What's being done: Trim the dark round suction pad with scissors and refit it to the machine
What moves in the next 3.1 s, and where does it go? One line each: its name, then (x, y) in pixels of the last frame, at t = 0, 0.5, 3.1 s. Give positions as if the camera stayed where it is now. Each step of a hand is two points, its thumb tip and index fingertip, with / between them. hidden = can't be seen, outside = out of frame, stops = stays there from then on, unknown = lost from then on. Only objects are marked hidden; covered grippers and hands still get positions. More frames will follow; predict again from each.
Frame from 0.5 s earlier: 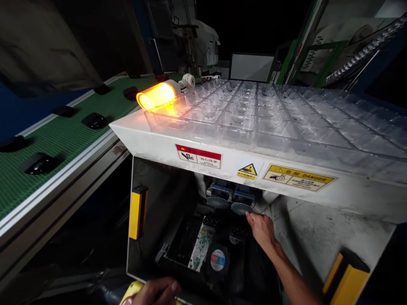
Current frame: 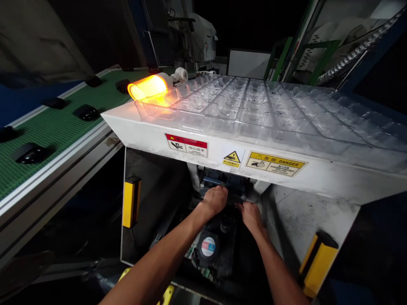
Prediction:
dark round suction pad: (240, 205) (250, 210) (193, 267)
left hand: (228, 197)/(228, 197) (226, 191)/(227, 194) (191, 264)/(196, 253)
right hand: (238, 203)/(241, 207) (249, 215)/(251, 227) (232, 201)/(232, 204)

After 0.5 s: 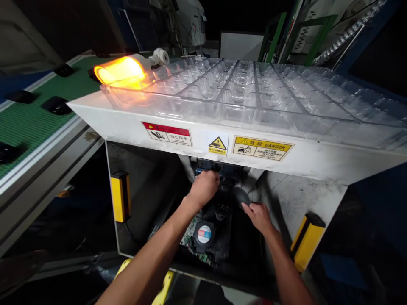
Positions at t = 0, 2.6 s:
dark round suction pad: (242, 198) (184, 257)
left hand: (217, 181)/(218, 185) (181, 254)/(188, 243)
right hand: (241, 203)/(244, 215) (224, 191)/(225, 194)

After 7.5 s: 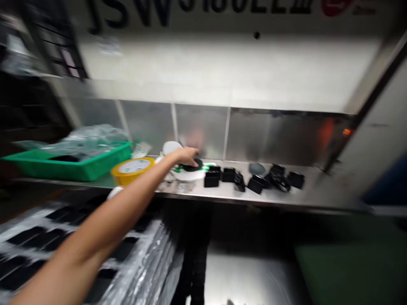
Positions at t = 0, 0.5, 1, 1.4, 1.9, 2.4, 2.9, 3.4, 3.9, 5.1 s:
dark round suction pad: (193, 164) (271, 275) outside hidden hidden hidden hidden hidden hidden hidden

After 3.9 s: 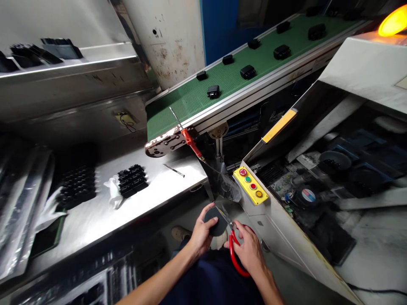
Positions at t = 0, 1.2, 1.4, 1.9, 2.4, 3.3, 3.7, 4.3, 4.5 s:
dark round suction pad: (216, 221) (217, 226) (218, 226) (217, 230) stops
left hand: (220, 218)/(214, 205) (222, 220)/(217, 209) (222, 221)/(217, 211) (223, 224)/(218, 219) (222, 225)/(218, 218) (223, 228)/(222, 221) (222, 224)/(219, 217) stops
right hand: (232, 239)/(234, 221) (230, 245)/(236, 220) (232, 242)/(235, 220) (232, 245)/(234, 222) (228, 247)/(235, 220) (229, 249)/(234, 220) (232, 252)/(234, 224) (228, 246)/(231, 224) (228, 249)/(233, 225)

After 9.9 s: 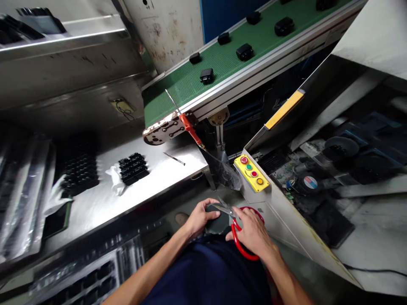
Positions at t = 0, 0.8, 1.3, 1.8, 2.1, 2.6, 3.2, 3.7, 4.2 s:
left hand: (222, 214)/(219, 206) (222, 211)/(218, 202) (223, 210)/(217, 203) (224, 209)/(215, 202) stops
right hand: (229, 231)/(234, 207) (228, 231)/(232, 207) (227, 231)/(233, 207) (228, 229)/(233, 207) (229, 226)/(232, 209) stops

